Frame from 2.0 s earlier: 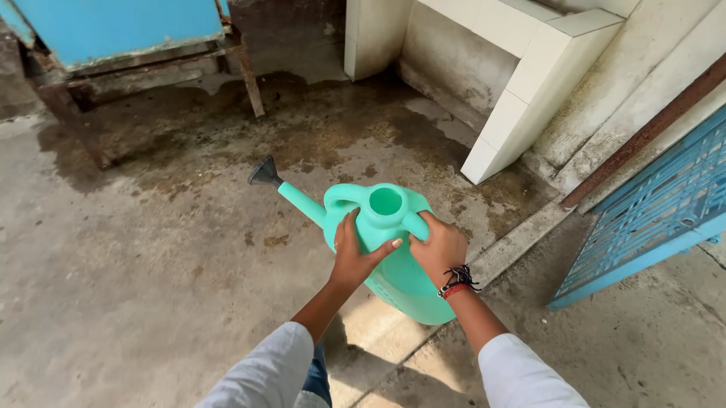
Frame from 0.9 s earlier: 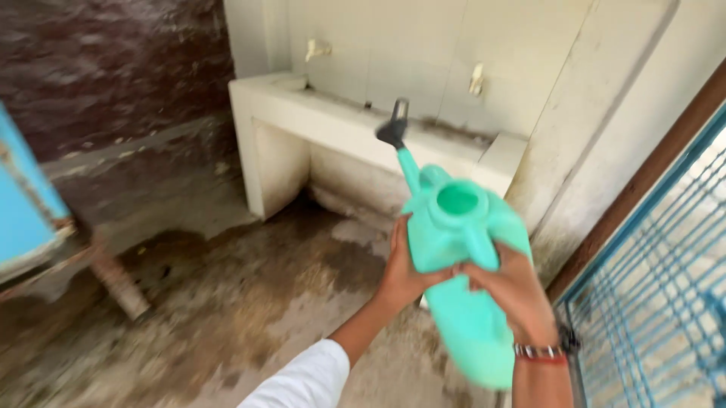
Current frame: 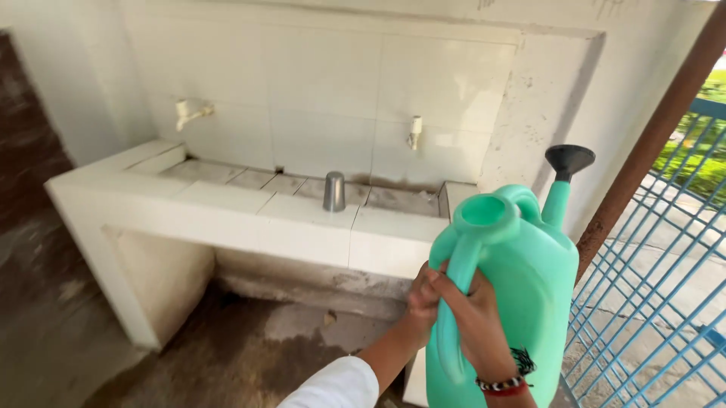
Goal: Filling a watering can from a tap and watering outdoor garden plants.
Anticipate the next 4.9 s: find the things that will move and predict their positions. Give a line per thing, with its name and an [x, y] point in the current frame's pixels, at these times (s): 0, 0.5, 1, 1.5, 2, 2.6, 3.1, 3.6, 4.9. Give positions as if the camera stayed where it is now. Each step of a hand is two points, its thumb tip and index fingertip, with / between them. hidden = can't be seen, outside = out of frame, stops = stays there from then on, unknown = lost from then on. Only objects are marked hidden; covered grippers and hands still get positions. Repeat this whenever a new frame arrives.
green plastic watering can: [505, 300] [494, 240] [482, 196] [466, 189] [451, 182] [446, 190] [461, 208] [449, 190] [452, 185]
left hand: [441, 276]/[448, 261] [439, 231]/[438, 245] [408, 150]/[413, 160] [435, 128]/[425, 116] [440, 124]/[435, 133] [433, 125]/[441, 122] [438, 125]/[434, 127] stops
right hand: [435, 276]/[436, 274] [420, 206]/[424, 220] [417, 175]/[422, 186] [409, 169]/[413, 176] [398, 162]/[403, 168] [397, 165]/[401, 169] [411, 178]/[414, 181] [398, 167]/[401, 173] [399, 168]/[401, 174]

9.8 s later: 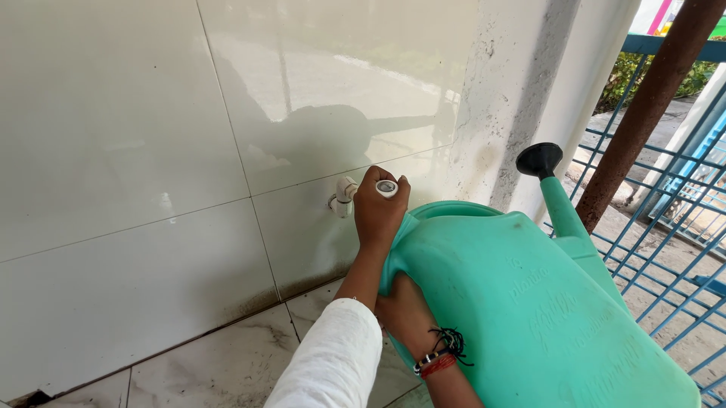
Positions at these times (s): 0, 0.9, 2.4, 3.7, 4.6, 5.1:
left hand: [405, 179]/[394, 186] [411, 194]/[399, 189] [412, 185]/[398, 188] stops

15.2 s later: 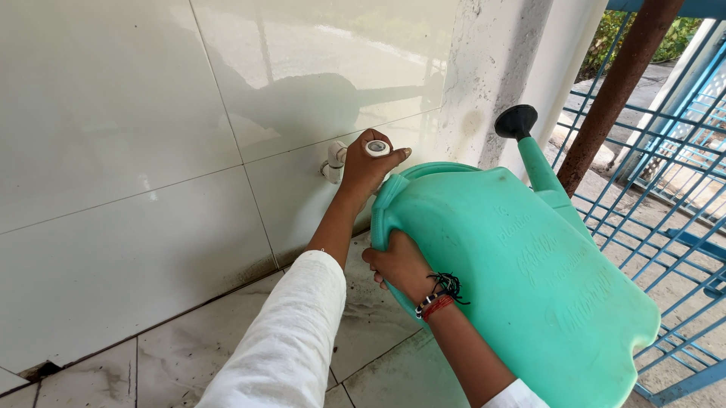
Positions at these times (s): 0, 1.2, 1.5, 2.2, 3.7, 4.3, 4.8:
left hand: [410, 153]/[390, 151] [412, 152]/[390, 151] [412, 152]/[390, 151] [410, 150]/[378, 147] [398, 158]/[375, 148] stops

